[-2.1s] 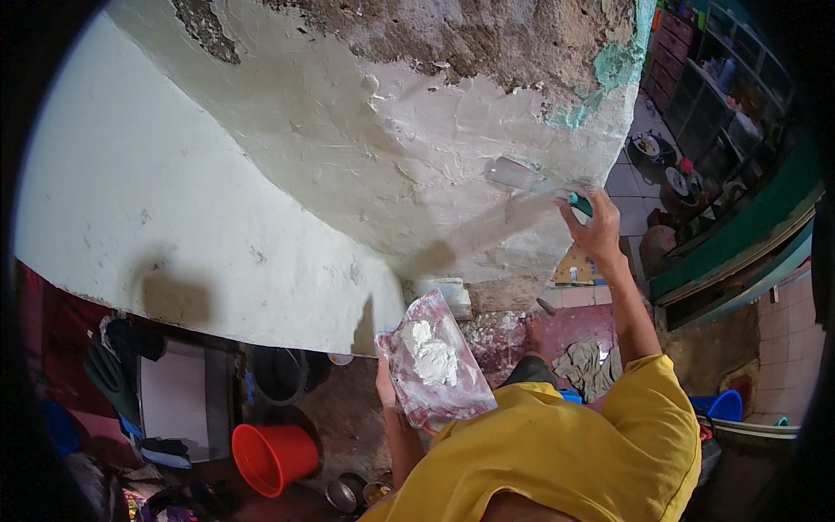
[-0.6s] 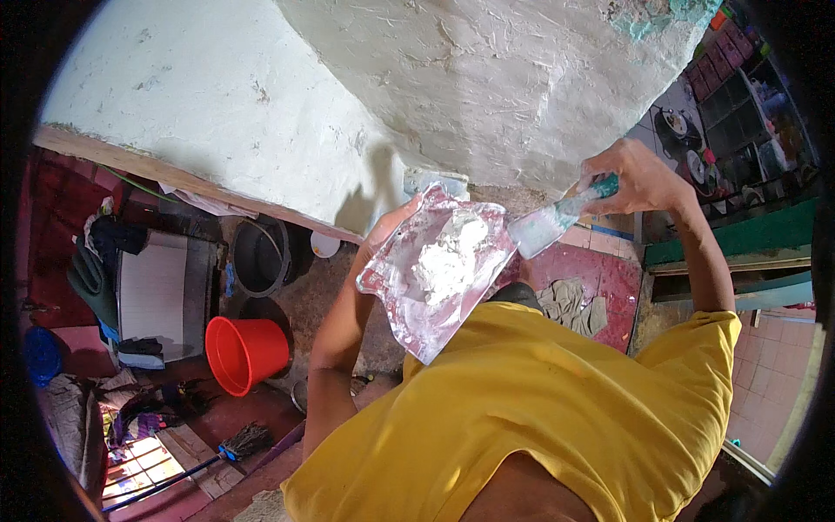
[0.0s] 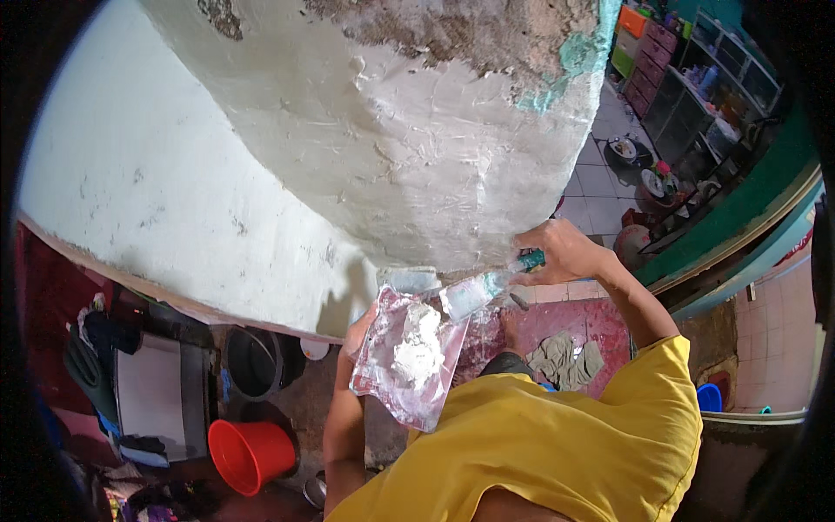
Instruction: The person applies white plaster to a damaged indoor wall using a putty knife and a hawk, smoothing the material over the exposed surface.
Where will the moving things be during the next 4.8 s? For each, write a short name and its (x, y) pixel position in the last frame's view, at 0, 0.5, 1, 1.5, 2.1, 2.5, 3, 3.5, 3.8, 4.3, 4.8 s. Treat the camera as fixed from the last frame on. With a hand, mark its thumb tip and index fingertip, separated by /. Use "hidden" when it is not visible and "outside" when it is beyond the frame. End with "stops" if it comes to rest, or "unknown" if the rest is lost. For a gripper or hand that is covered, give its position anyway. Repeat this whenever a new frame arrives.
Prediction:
putty knife with teal handle: (493, 282) (486, 289) (497, 300) (474, 318) (466, 320) (479, 285) (478, 259) (548, 172) (599, 125) (582, 101) (584, 84)
pink board (hawk) with white plaster: (411, 355) (425, 348) (423, 347) (421, 348) (431, 348) (428, 345) (412, 334) (465, 280) (472, 275) (474, 276) (515, 259)
left hand: (383, 298)/(406, 295) (395, 290)/(416, 287) (386, 291)/(408, 292) (377, 306)/(402, 296) (391, 300)/(414, 297) (386, 303)/(410, 295) (353, 306)/(380, 286) (370, 256)/(411, 229) (374, 248)/(421, 220) (387, 254)/(426, 232) (418, 223)/(466, 201)
right hand: (522, 284)/(522, 257) (504, 292)/(505, 269) (531, 290)/(524, 284) (521, 317)/(499, 314) (497, 300)/(487, 296) (497, 281)/(489, 252) (505, 264)/(506, 237) (588, 190)/(590, 171) (628, 145)/(631, 133) (613, 113)/(625, 109) (619, 93)/(642, 94)

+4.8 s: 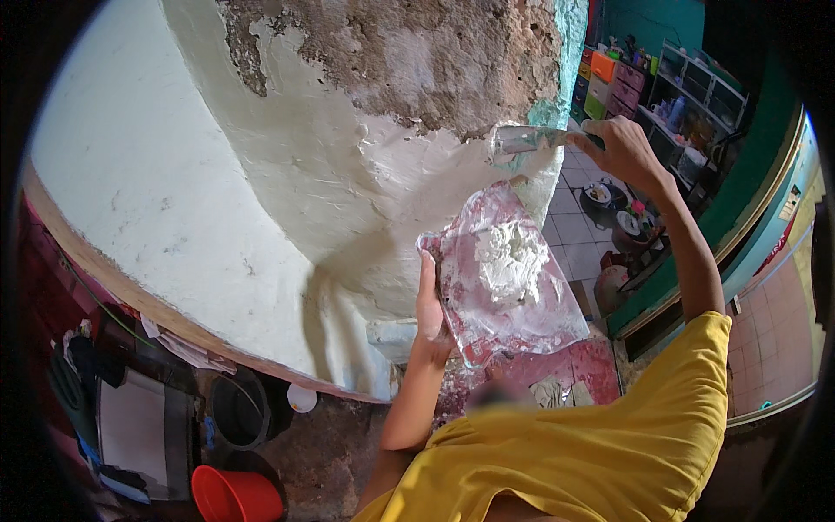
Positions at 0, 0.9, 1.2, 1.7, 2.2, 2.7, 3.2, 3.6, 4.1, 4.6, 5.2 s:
putty knife with teal handle: (548, 137) (570, 121) (585, 114) (540, 148) (543, 125) (576, 102) (552, 157) (532, 153) (531, 167) (559, 159) (552, 172)
pink board (hawk) with white plaster: (502, 278) (502, 265) (497, 269) (472, 292) (474, 291) (474, 290) (468, 294) (463, 298) (467, 297) (466, 295) hidden
left hand: (424, 253)/(461, 236) (422, 239)/(458, 219) (418, 246)/(451, 227) (398, 276)/(424, 256) (399, 276)/(428, 256) (399, 274)/(428, 254) (395, 281)/(425, 261) stops
right hand: (574, 141)/(593, 138) (594, 120)/(607, 108) (610, 112)/(621, 102) (571, 151)/(578, 141) (571, 127)/(586, 116) (602, 104)/(612, 92) (580, 158)/(589, 157) (556, 163)/(564, 164) (552, 175)/(559, 173) (584, 165)/(594, 160) (581, 178)/(591, 174)

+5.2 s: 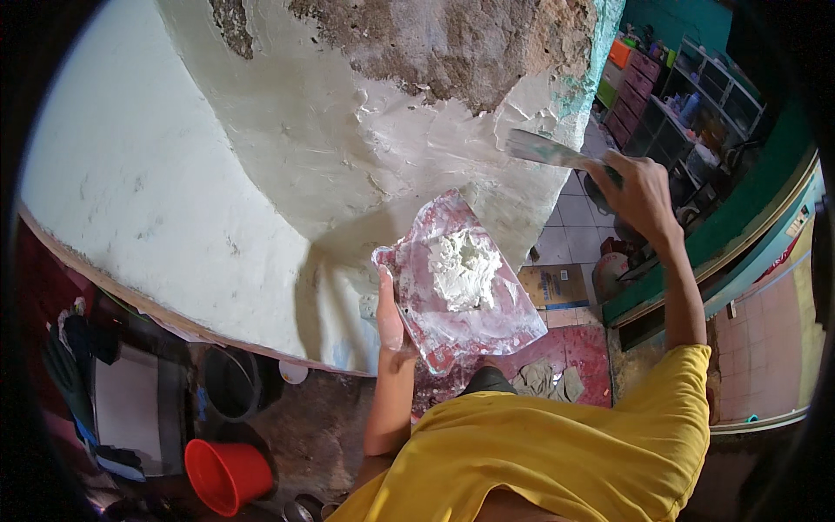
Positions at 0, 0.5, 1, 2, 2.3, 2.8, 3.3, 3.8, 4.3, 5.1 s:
putty knife with teal handle: (565, 157) (577, 151) (563, 134) (585, 126) (570, 136) (625, 120) (515, 270) (551, 270) (499, 311) (516, 239)
pink board (hawk) with white plaster: hidden hidden (453, 288) (451, 289) (453, 289) (452, 290) (453, 314) (413, 352) (408, 361) (422, 324)
right hand: (597, 168)/(608, 164) (605, 161)/(617, 158) (589, 143)/(604, 144) (612, 138)/(624, 139) (600, 147)/(610, 142) (647, 130)/(657, 135) (532, 268)/(533, 273) (574, 267)/(573, 248) (523, 302)/(517, 283) (551, 260)/(550, 242)

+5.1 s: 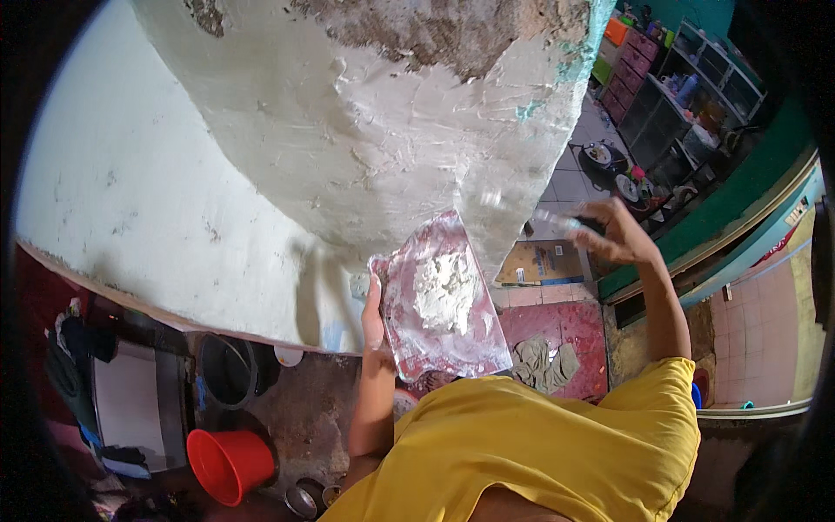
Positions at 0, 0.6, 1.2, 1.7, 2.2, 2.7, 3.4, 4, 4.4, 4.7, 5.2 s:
putty knife with teal handle: (538, 215) (572, 129) (618, 122) (565, 128) (590, 100) (571, 134) (594, 115) (586, 99) (557, 127) (585, 93) (568, 96)
right hand: (573, 238)/(570, 219) (603, 140)/(605, 147) (648, 139)/(651, 143) (595, 140)/(596, 130) (621, 117)/(627, 121) (599, 144)/(603, 138) (627, 125)/(633, 127) (617, 108)/(621, 108) (589, 135)/(597, 133) (614, 111)/(616, 108) (602, 109)/(605, 102)

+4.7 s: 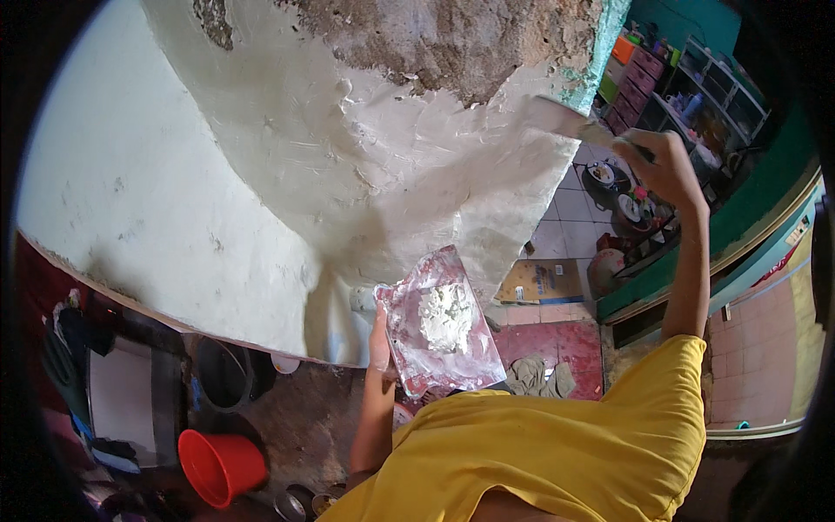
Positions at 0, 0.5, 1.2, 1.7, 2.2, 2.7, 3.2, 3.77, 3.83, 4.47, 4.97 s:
putty knife with teal handle: (590, 130) (574, 132) (553, 119) (569, 130) (630, 128) (636, 147) (596, 168) (563, 163) (580, 166) (576, 167) (553, 155)
right hand: (616, 149)/(618, 145) (605, 146)/(608, 139) (587, 133)/(601, 127) (606, 146)/(615, 140) (647, 148)/(653, 144) (648, 167)/(653, 163) (613, 183)/(626, 180) (584, 179)/(600, 177) (603, 179)/(618, 180) (595, 184)/(608, 185) (580, 173)/(595, 171)

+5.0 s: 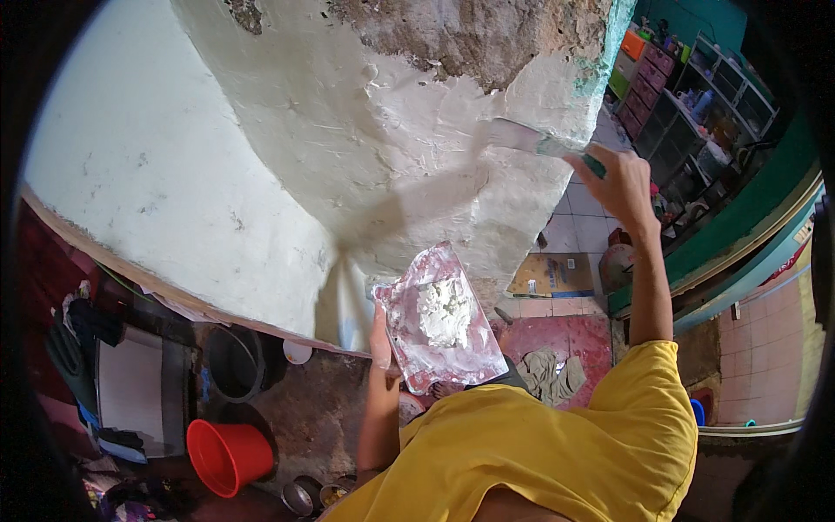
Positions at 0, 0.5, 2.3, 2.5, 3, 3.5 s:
putty knife with teal handle: (549, 145) (556, 155) (564, 174) (571, 161) (583, 173) (605, 170)
right hand: (577, 162)/(594, 160) (584, 171)/(598, 164) (593, 193)/(607, 184) (591, 179)/(609, 178) (607, 190)/(620, 185) (624, 181)/(636, 176)

